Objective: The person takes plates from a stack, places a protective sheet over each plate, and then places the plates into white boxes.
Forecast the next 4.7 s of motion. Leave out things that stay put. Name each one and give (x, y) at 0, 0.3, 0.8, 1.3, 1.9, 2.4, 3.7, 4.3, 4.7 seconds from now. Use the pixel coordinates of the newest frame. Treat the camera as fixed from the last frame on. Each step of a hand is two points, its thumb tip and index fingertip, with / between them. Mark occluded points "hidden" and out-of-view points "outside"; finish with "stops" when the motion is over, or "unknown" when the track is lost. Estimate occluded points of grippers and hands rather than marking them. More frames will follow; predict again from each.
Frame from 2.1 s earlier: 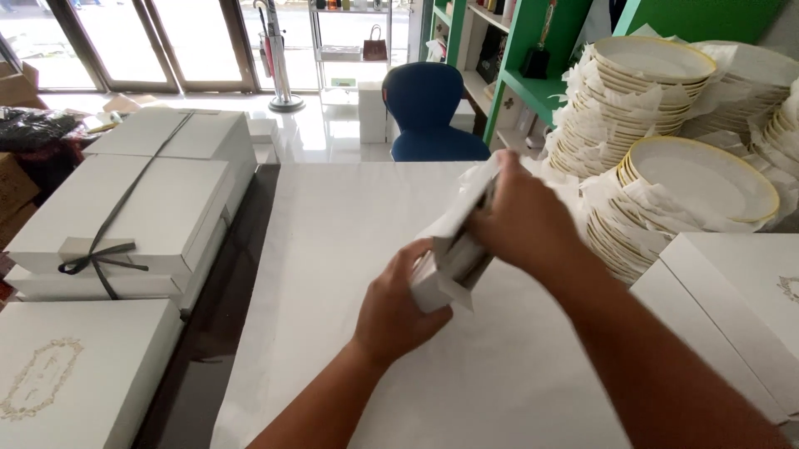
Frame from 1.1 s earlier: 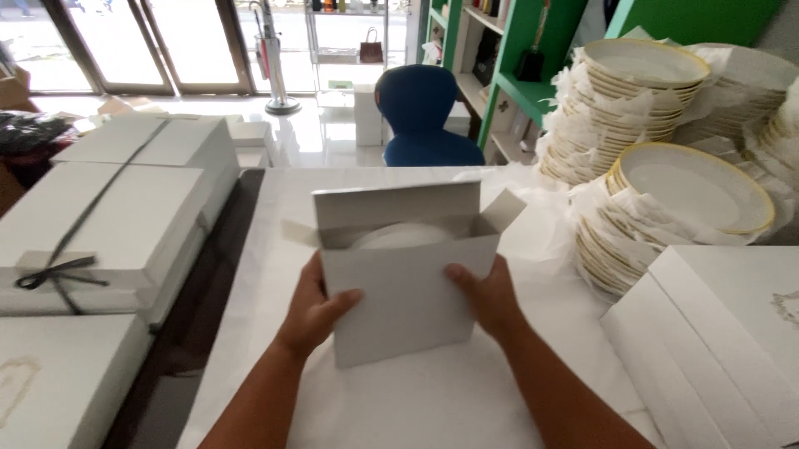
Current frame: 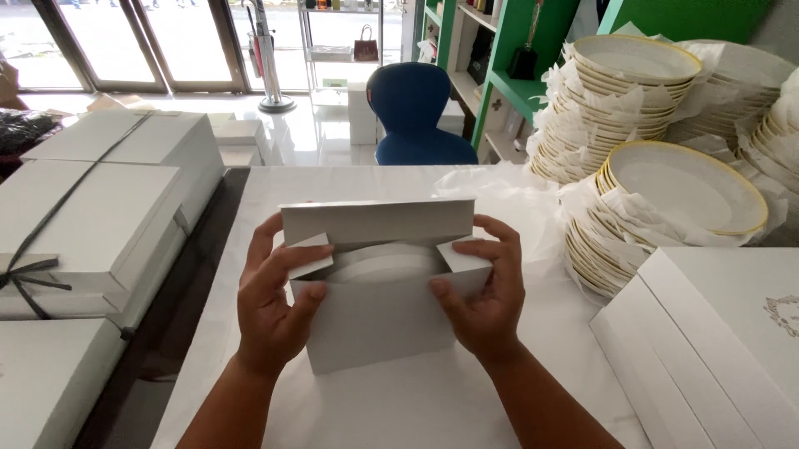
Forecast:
foam-wrapped plates: (387, 263) (388, 270) (387, 281) hidden hidden hidden hidden hidden hidden
left hand: (314, 288)/(328, 254) (320, 284)/(329, 286) (294, 266)/(309, 279) (297, 270)/(299, 270) (297, 271)/(310, 272) (278, 265)/(293, 266) (337, 285)/(331, 270) (344, 282)/(349, 278) (346, 284)/(345, 277)
right hand: (436, 287)/(465, 252) (437, 289)/(488, 240) (487, 263)/(476, 247) (488, 255)/(479, 247) (489, 258)/(483, 243) (490, 257)/(479, 243) (457, 262)/(468, 249) (383, 279)/(376, 279) (429, 268)/(434, 271)

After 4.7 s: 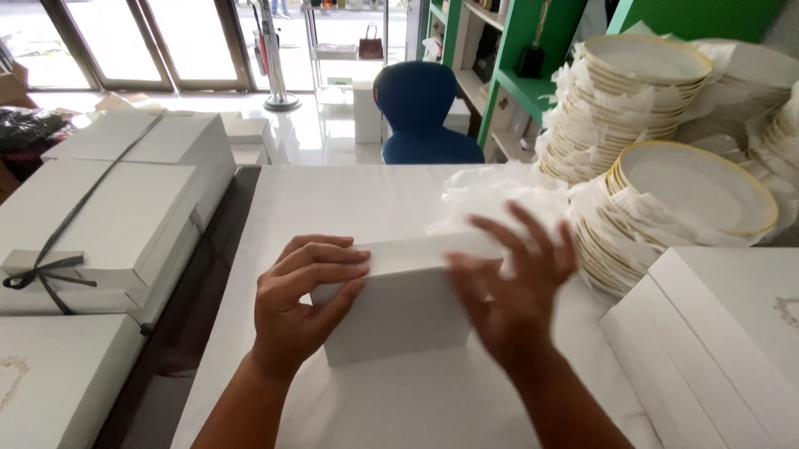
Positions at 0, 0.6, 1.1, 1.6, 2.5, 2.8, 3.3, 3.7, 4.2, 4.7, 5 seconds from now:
white box with gold emblem: (397, 299) (444, 359) (420, 413) (604, 359) outside outside outside outside outside outside outside
gold-rimmed white plate: (695, 188) (695, 188) (695, 188) (695, 188) (695, 188) (695, 188) (695, 188) (695, 188) (695, 188) (695, 188) (649, 181)
left hand: (365, 278)/(365, 271) (390, 404)/(373, 394) outside outside/(529, 442) outside outside (778, 394)/(762, 279) (479, 277)/(466, 223) (404, 275)/(397, 242) (405, 274)/(400, 247) (403, 275)/(400, 250)
right hand: (446, 262)/(450, 266) (526, 364)/(558, 333) outside/(476, 420) outside/(774, 327) outside outside outside outside outside (707, 201)/(745, 214) (607, 177)/(641, 169)

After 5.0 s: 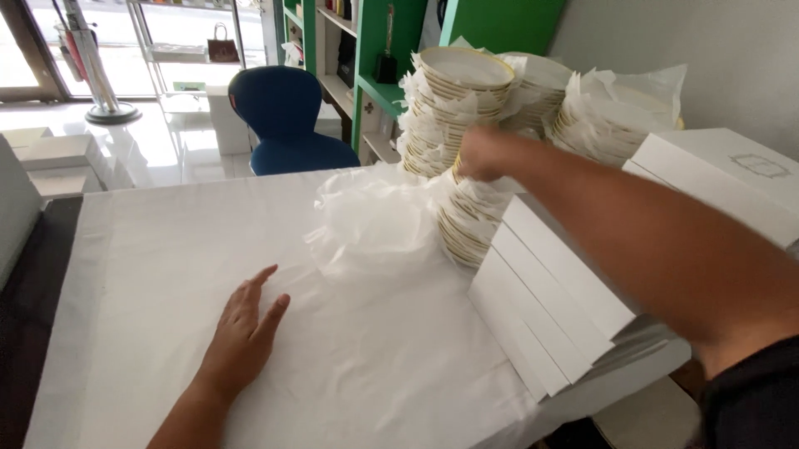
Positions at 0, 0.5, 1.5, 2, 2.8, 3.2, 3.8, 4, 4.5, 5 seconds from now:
gold-rimmed white plate: (484, 172) (488, 166) (516, 64) (345, 247) (289, 389) (282, 396) (290, 390) stops
gold-rimmed white plate: hidden hidden (507, 73) (339, 263) hidden hidden hidden hidden hidden hidden
white foam sheet: hidden hidden (530, 152) (494, 205) (305, 370) (305, 315) (377, 240) (370, 219) (373, 227) (369, 227)
left hand: (281, 295)/(276, 268) (285, 295)/(278, 268) (280, 291)/(279, 267) (182, 268)/(286, 273) (246, 346)/(262, 354) (255, 337)/(254, 336) (260, 328)/(259, 318) (263, 332)/(260, 323) (239, 319)/(244, 325) (232, 327)/(228, 344)
right hand: (453, 173)/(477, 163) (462, 169)/(478, 165) (527, 45)/(547, 49) (386, 315)/(367, 301) outside (298, 380)/(327, 306) (390, 226)/(414, 209) (375, 222)/(404, 179) (367, 229)/(366, 228) (310, 323)/(319, 315)

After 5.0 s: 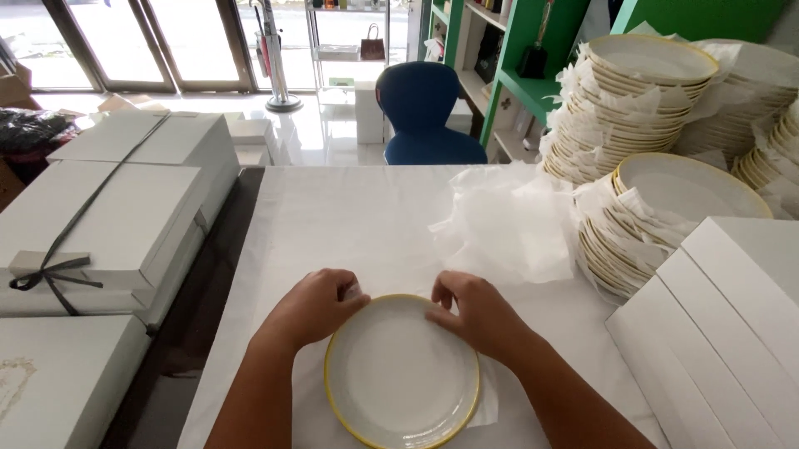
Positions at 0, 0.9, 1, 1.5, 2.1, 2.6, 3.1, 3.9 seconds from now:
gold-rimmed white plate: (402, 372) (420, 368) (420, 367) (427, 324) (443, 238) (438, 235) (438, 246) (438, 246)
white foam sheet: (487, 402) (492, 424) (492, 425) (443, 407) (421, 356) (418, 299) (426, 267) (405, 368)
left hand: (360, 300)/(354, 314) (362, 293)/(357, 313) (361, 292)/(359, 313) (351, 284)/(351, 306) (378, 292)/(384, 298) (340, 240)/(358, 236) (360, 243)/(376, 236) (341, 438)/(359, 424)
right hand: (427, 314)/(436, 308) (461, 300)/(464, 323) (463, 298)/(465, 323) (483, 279)/(478, 301) (493, 255)/(489, 277) (491, 259)/(494, 281) (487, 256)/(493, 256) (498, 432)/(500, 438)

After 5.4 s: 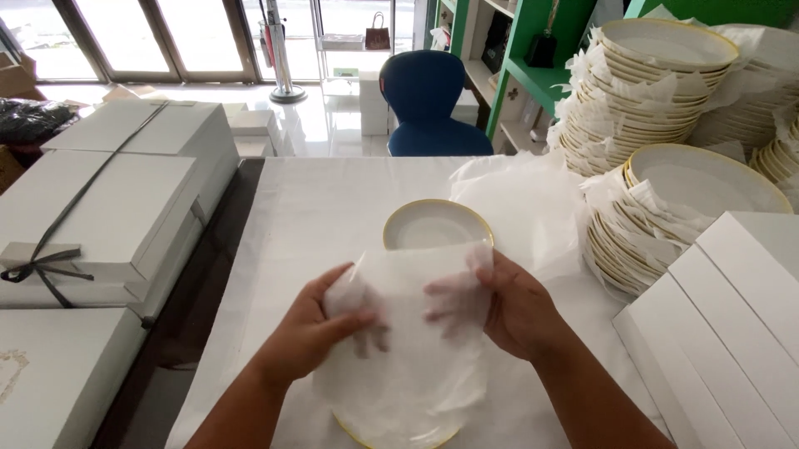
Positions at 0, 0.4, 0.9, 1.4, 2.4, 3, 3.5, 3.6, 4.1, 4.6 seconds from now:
white foam sheet: (406, 334) (414, 342) (421, 326) (419, 312) (401, 361) (401, 364) (402, 364) stops
left hand: (374, 313)/(383, 282) (361, 313)/(385, 261) (382, 316)/(390, 311) (393, 309)/(400, 288) (329, 308)/(336, 313) (329, 320)/(330, 326) (331, 321)/(326, 331) (332, 321)/(328, 331) (331, 317)/(335, 326) (328, 319)/(337, 325)
right hand: (475, 263)/(471, 274) (458, 264)/(459, 280) (474, 264)/(484, 271) (472, 260)/(486, 246) (461, 304)/(463, 310) (460, 363)/(492, 364) (481, 402)/(507, 408) (488, 404)/(512, 418) (491, 264)/(505, 289) (499, 232)/(496, 247)

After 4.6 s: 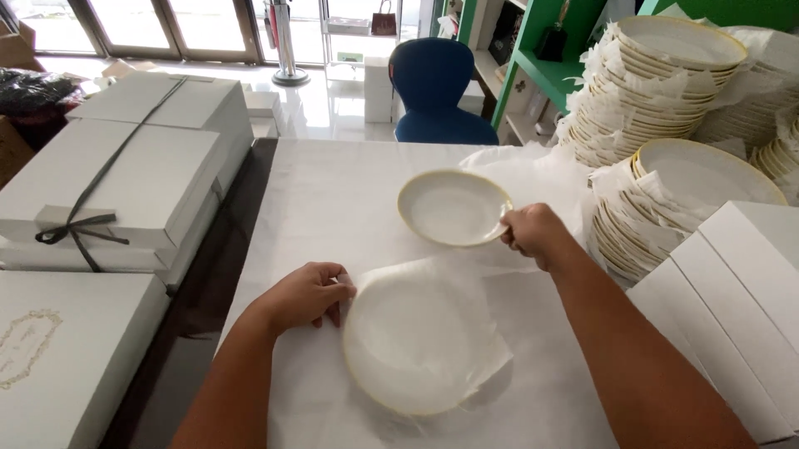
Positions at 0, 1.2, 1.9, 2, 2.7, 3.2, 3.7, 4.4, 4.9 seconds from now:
gold-rimmed white plate: (454, 208) (417, 335) (412, 340) (411, 342) (399, 336) stops
white foam sheet: (422, 337) (398, 415) (397, 413) (396, 413) hidden hidden (359, 430) (359, 430) hidden
white box with gold emblem: hidden hidden outside outside outside outside (388, 200) (378, 194) (402, 232)
left hand: (345, 292)/(352, 299) (353, 289)/(347, 302) (361, 298)/(346, 305) (366, 298)/(349, 307) (344, 251)/(346, 258) (339, 242)/(342, 241) (247, 263)/(285, 184) (369, 258)/(328, 203) (360, 255)/(351, 223)
right hand: (507, 218)/(504, 232) (479, 315)/(512, 340) (461, 298)/(469, 292) (452, 290)/(475, 300) outside outside (474, 181)/(466, 197) (429, 252)/(461, 205) (432, 258)/(469, 211)

